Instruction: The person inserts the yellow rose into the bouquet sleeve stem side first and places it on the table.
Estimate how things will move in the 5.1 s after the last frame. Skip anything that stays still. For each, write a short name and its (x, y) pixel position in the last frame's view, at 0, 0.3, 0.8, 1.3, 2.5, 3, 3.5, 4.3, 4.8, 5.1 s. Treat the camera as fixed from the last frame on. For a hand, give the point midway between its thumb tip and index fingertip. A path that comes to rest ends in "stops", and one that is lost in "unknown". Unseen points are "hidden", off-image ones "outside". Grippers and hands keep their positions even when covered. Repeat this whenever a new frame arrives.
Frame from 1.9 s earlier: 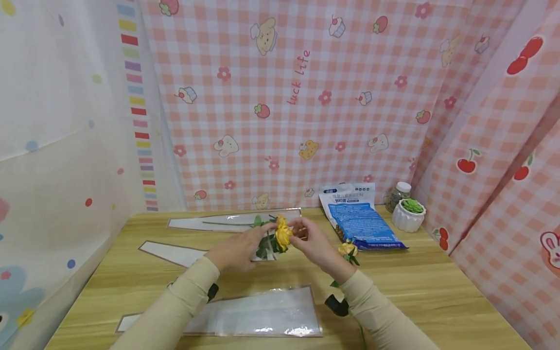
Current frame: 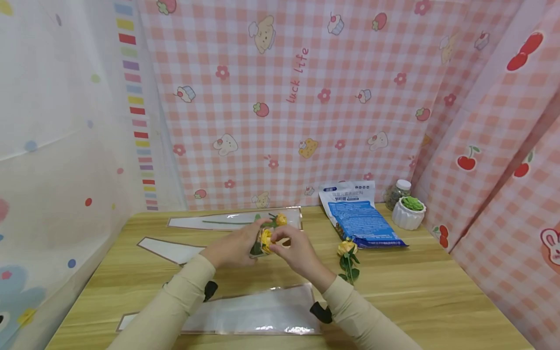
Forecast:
yellow rose: (259, 246) (258, 246) (256, 247) (254, 249) (262, 229) (265, 231) (262, 238) stops
clear tapered bouquet sleeve: (194, 254) (195, 253) (195, 252) (194, 252) (240, 240) (241, 239) (239, 239) (235, 244) stops
left hand: (264, 237) (265, 236) (263, 236) (261, 240) (237, 237) (229, 243) (225, 243) (212, 247) stops
right hand: (269, 241) (266, 242) (262, 241) (260, 245) (291, 217) (301, 212) (298, 223) (299, 229) stops

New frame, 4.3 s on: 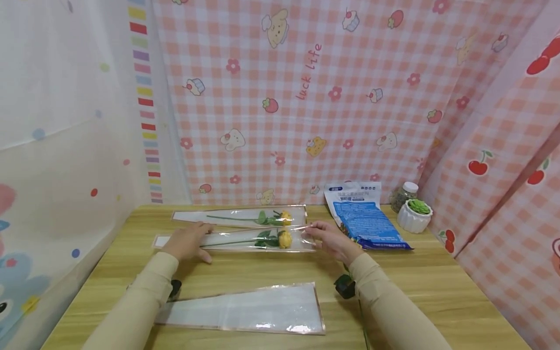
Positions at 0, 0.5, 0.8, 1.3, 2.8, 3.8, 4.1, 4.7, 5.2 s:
clear tapered bouquet sleeve: (242, 312) (242, 312) (242, 312) (242, 312) (243, 300) (239, 294) (239, 291) (240, 289) (244, 283)
left hand: (216, 242) (214, 241) (213, 241) (215, 237) (211, 283) (209, 279) (209, 280) (209, 278) (241, 260)
right hand: (304, 228) (303, 228) (304, 229) (327, 215) (308, 292) (309, 258) (308, 260) (300, 269) (302, 265)

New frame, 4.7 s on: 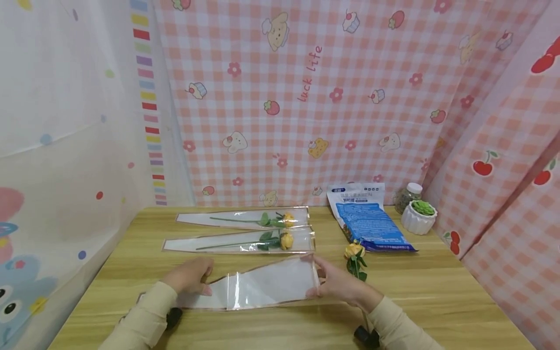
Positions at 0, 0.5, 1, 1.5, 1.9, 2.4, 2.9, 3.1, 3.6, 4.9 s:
clear tapered bouquet sleeve: (242, 291) (246, 284) (227, 276) (228, 277) (226, 274) (224, 270) (222, 268) stops
yellow rose: (356, 267) (356, 267) (356, 267) (356, 267) (356, 267) (356, 267) (356, 267) (359, 276) (358, 273) (369, 272)
left hand: (212, 280) (243, 262) (303, 278) (295, 278) (292, 275) (288, 269) (288, 266) (287, 265) (282, 263) (282, 261)
right hand: (302, 271) (304, 266) (303, 264) (299, 266) (300, 259) (301, 257) (335, 251) (346, 253) (357, 265) (366, 279)

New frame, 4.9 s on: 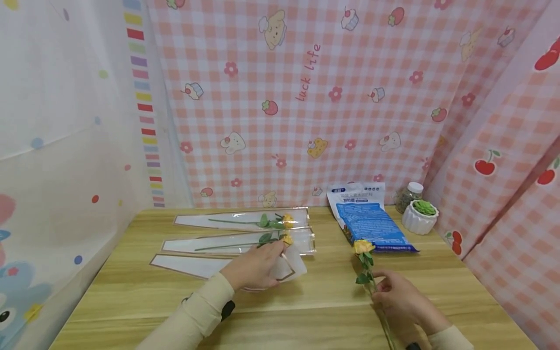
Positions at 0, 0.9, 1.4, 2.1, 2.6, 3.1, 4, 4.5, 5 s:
yellow rose: (369, 276) (393, 253) (402, 247) (412, 239) (415, 237) (416, 235) (404, 233) (390, 233) (378, 234)
right hand: (367, 280) (387, 254) (392, 244) (405, 235) (408, 231) (403, 226) (390, 220) (377, 217) (363, 216)

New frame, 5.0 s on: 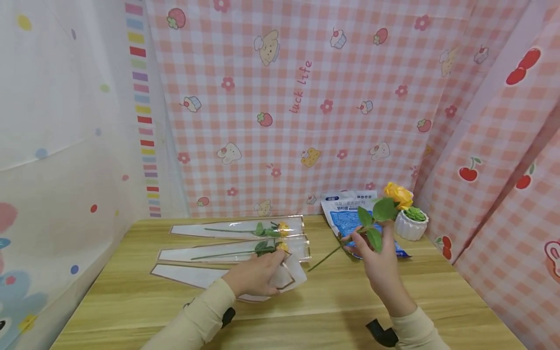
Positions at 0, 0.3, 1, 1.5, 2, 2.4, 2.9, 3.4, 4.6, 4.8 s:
yellow rose: (362, 228) (351, 232) (331, 239) (321, 244) (314, 248) (307, 252) (311, 250) (319, 250) (325, 253) (324, 251)
left hand: (281, 272) (282, 274) (283, 273) (286, 272) (287, 272) (287, 273) (286, 266) (286, 260) stops
right hand: (354, 220) (345, 224) (325, 231) (316, 235) (308, 241) (302, 249) (303, 244) (308, 246) (364, 237) (357, 235)

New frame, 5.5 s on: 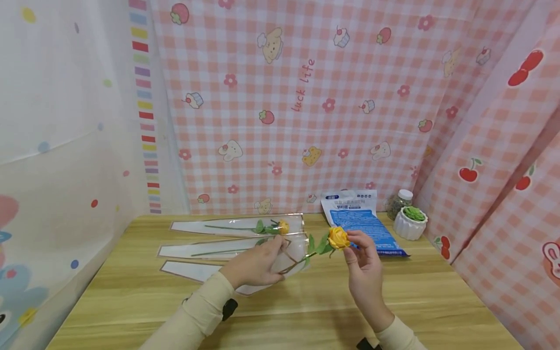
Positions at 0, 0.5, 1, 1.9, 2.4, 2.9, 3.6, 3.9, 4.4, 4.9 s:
yellow rose: (312, 254) (304, 258) (299, 255) (292, 254) (291, 255) (293, 254) (296, 250) (293, 253) (284, 260) (281, 261)
right hand: (343, 239) (336, 243) (330, 247) (318, 255) (318, 253) (322, 247) (325, 236) (320, 239) (310, 254) (306, 257)

